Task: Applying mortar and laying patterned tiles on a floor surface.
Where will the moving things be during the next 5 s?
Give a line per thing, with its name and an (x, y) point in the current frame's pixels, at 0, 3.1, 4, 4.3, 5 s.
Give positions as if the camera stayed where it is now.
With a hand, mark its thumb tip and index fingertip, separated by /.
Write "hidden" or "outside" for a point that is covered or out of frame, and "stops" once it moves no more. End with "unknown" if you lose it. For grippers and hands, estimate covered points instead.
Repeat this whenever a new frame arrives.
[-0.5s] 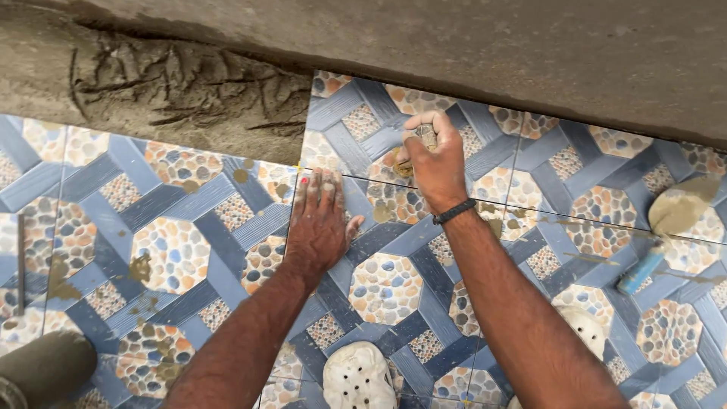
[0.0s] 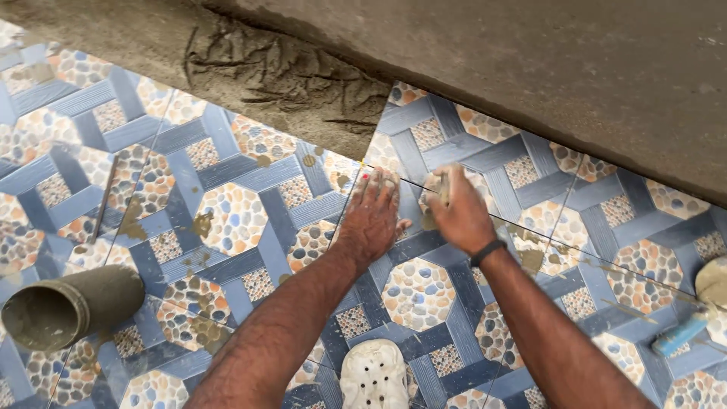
small yellow-handled hammer: (441, 187) (577, 202) stops
blue-handled trowel: (707, 304) (609, 218) (495, 110) (478, 173) (447, 269)
cut blue pebble-pattern tile: (48, 202) (48, 202) (48, 202) (48, 202) (21, 181)
left hand: (409, 220)/(393, 178) (190, 168)/(183, 177) (188, 172)/(180, 180) (91, 201)/(90, 204) (136, 203)/(108, 205)
right hand: (431, 195)/(438, 177) (642, 279)/(661, 251) (511, 135)/(526, 134) (513, 193)/(517, 177) (268, 196)/(280, 183)

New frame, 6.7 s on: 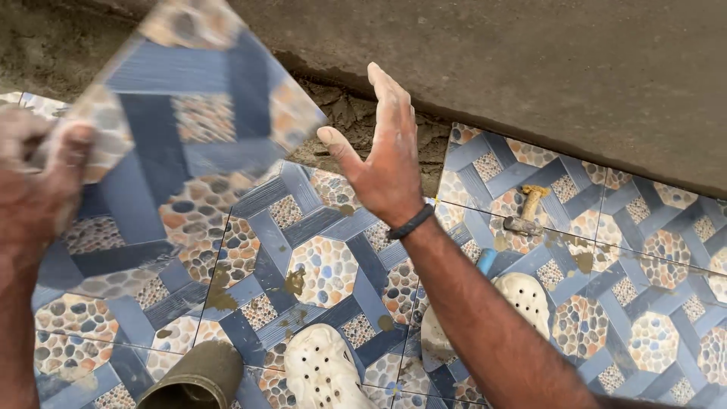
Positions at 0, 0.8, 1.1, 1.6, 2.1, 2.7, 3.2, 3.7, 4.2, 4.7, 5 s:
small yellow-handled hammer: (528, 211) (528, 211) (528, 211) (528, 211) (528, 211) (528, 211) (528, 211) (528, 211) (509, 219) (509, 196) (370, 114)
cut blue pebble-pattern tile: (170, 142) (339, 116) (344, 95) (343, 102) (345, 109) (344, 117) (348, 130) (345, 132) (327, 148) stops
left hand: (116, 142)/(79, 163) (254, 95)/(243, 111) (272, 67)/(258, 83) (276, 70)/(257, 84) (277, 78)/(242, 89) (274, 94)/(232, 115) (284, 101)/(241, 106) (287, 106)/(249, 112) (305, 149)/(274, 122) (293, 202)/(254, 171) (290, 205)/(250, 176)
right hand: (325, 131)/(368, 77) (444, 140)/(445, 141) (440, 138)/(454, 126) (436, 141)/(456, 127) (436, 153)/(455, 136) (421, 174)/(442, 129) (420, 177)/(441, 132) (421, 177)/(442, 132) (497, 207)/(508, 179) (484, 184)/(475, 181) (340, 100)/(341, 99)

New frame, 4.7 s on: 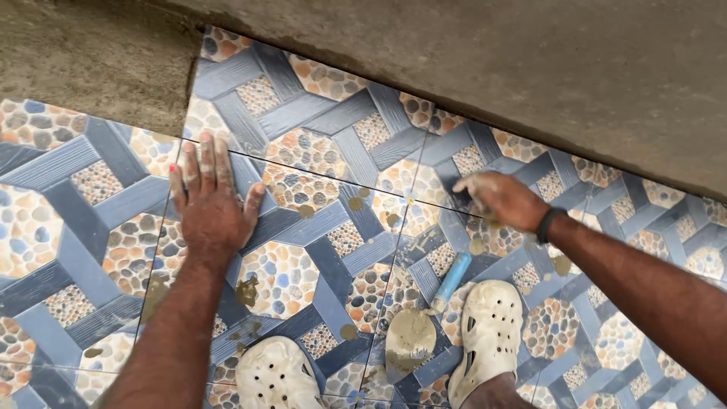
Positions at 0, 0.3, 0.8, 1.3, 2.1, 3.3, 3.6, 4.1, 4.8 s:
small yellow-handled hammer: (477, 195) (339, 88) (267, 94) (243, 78) (342, 119) (358, 95) (366, 109) (360, 124) (343, 121)
left hand: (262, 184)/(217, 141) (258, 187)/(212, 146) (255, 189)/(213, 155) (254, 191)/(210, 156) (250, 182)/(214, 147) (251, 179)/(219, 143) (250, 180)/(218, 145) (246, 179)/(214, 144) (243, 185)/(206, 151)
right hand: (467, 192)/(457, 186) (336, 81)/(337, 79) (268, 75)/(251, 61) (237, 68)/(220, 56) (343, 108)/(325, 80) (342, 106)/(338, 92) (356, 110)/(350, 102) (352, 129)/(350, 119) (325, 124)/(323, 115)

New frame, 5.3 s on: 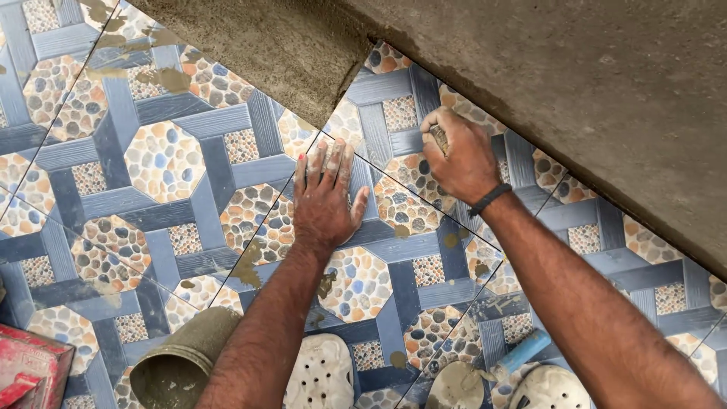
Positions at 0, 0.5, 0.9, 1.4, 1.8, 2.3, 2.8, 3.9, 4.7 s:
small yellow-handled hammer: (437, 139) (421, 165) (383, 195) (381, 223) (368, 274) (361, 323) (377, 302) (503, 343) (176, 149)
left hand: (366, 189)/(347, 147) (360, 186)/(323, 147) (342, 198)/(303, 167) (344, 196)/(300, 168) (343, 197)/(299, 170) (352, 196)/(305, 167) (356, 199)/(307, 170) (348, 201)/(293, 175) (182, 205)/(114, 202)
right hand: (429, 136)/(428, 129) (405, 159)/(408, 155) (366, 196)/(364, 190) (371, 223)/(368, 216) (360, 281)/(355, 272) (353, 352)/(343, 330) (368, 329)/(358, 308) (504, 367)/(490, 331) (153, 149)/(151, 145)

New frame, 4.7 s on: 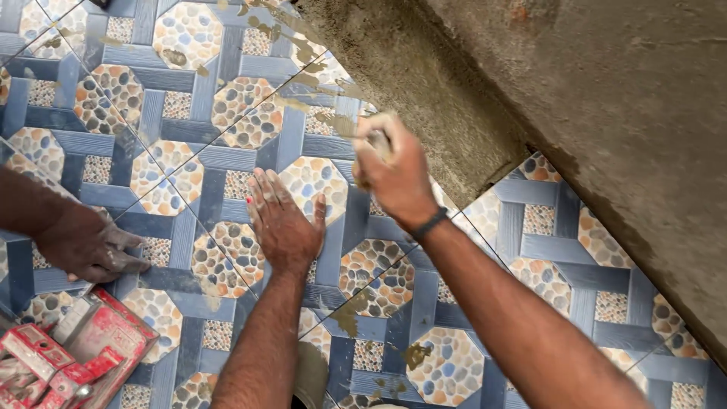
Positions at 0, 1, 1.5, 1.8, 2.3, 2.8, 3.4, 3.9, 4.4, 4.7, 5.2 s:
small yellow-handled hammer: (373, 153) (345, 169) (355, 181) stops
blue-handled trowel: hidden hidden hidden hidden (365, 49) (319, 18) (465, 159) (424, 63) (359, 12) (399, 43) (446, 64)
left hand: (320, 195)/(265, 172) (304, 201)/(274, 175) (311, 204)/(281, 178) (302, 201)/(256, 191) (301, 209)/(255, 207) (311, 210)/(265, 206) (312, 210)/(266, 205) (312, 210)/(267, 207) (313, 216)/(268, 217) (314, 220)/(269, 219) (313, 224)/(266, 222)
right hand: (360, 147)/(361, 144) (338, 205)/(325, 182) outside unknown

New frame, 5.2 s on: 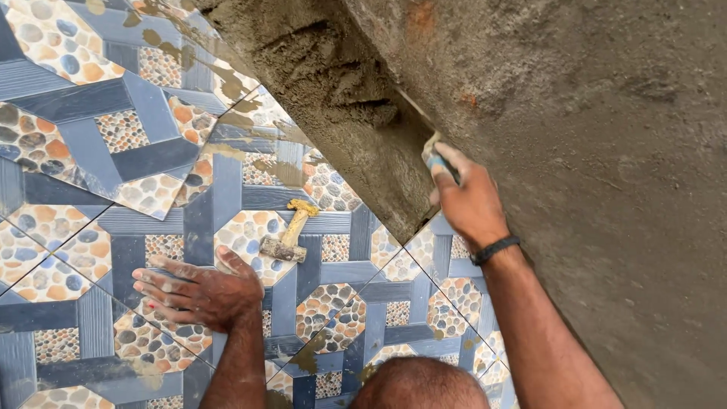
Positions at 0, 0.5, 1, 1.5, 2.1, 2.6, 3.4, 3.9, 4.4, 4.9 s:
blue-handled trowel: (425, 131) (481, 186) (437, 175) (429, 190) (437, 168) (399, 105) (467, 182) (416, 325) outside outside
cut blue pebble-pattern tile: (85, 114) (85, 114) (85, 114) (85, 114) (85, 114) (85, 114) (85, 114) (85, 114) (85, 114) (59, 176)
left hand: (221, 251)/(154, 264) (224, 253)/(158, 273) (235, 261)/(174, 278) (239, 261)/(177, 278) (242, 263)/(180, 281) (249, 268)/(185, 284) (255, 266)/(188, 279) (251, 266)/(179, 276) (209, 275)/(172, 255) (148, 251)/(156, 254)
right hand: (434, 173)/(437, 148) (487, 214)/(486, 197) (452, 209)/(448, 189) (449, 228)/(443, 209) (458, 197)/(454, 180) (419, 131)/(409, 115) (496, 206)/(500, 179) (464, 328)/(457, 316) (297, 253)/(301, 231) (231, 187)/(258, 126)

